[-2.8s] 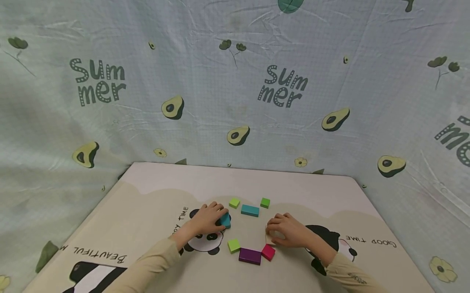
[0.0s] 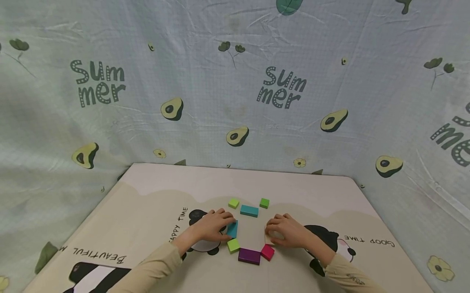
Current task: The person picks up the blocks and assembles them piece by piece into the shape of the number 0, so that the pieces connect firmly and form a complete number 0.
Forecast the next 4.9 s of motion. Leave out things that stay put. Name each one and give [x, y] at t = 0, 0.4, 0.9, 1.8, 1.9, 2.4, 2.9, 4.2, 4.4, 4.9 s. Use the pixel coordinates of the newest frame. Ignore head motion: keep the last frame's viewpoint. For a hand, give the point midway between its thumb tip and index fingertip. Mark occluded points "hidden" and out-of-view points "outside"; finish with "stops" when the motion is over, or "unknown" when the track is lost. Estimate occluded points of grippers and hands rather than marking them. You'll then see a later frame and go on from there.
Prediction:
right hand: [264, 237] [264, 238] [264, 238] [265, 237] [265, 237] [265, 237] [265, 227] [259, 206] stops

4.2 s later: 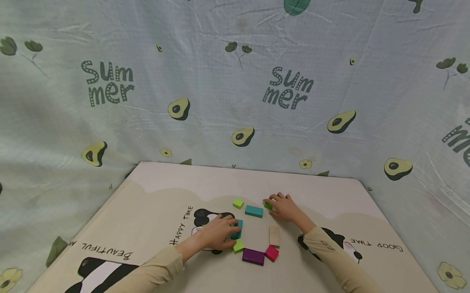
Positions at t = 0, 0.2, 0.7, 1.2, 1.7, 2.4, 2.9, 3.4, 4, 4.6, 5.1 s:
green square block: [269, 204] [269, 204] [271, 207] [273, 210] [271, 215] [270, 219] stops
right hand: [263, 207] [263, 207] [267, 208] [268, 211] [267, 216] [265, 221] [265, 221] [265, 222] [266, 221] [266, 223] [266, 226]

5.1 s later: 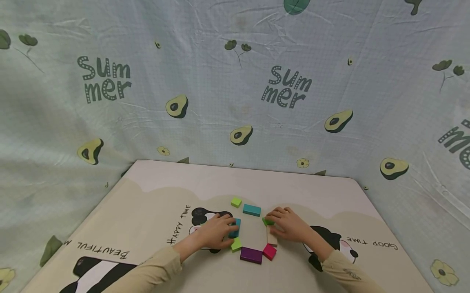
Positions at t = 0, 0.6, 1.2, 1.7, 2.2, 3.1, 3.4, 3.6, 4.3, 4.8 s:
left hand: [234, 235] [234, 235] [233, 235] [234, 230] [234, 221] [230, 204] [233, 203] [235, 204] [235, 206] [233, 207]

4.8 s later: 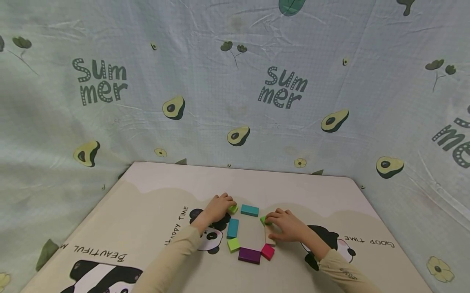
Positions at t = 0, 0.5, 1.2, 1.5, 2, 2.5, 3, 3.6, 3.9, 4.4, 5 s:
left hand: [230, 207] [231, 210] [235, 213] [235, 215] [235, 215] [235, 215] [233, 214] [232, 222] [231, 223] [232, 225] [233, 227]

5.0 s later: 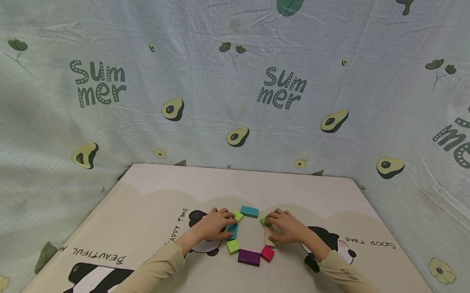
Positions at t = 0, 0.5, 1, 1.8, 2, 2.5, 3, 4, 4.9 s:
right hand: [263, 232] [261, 226] [257, 216] [248, 213] stops

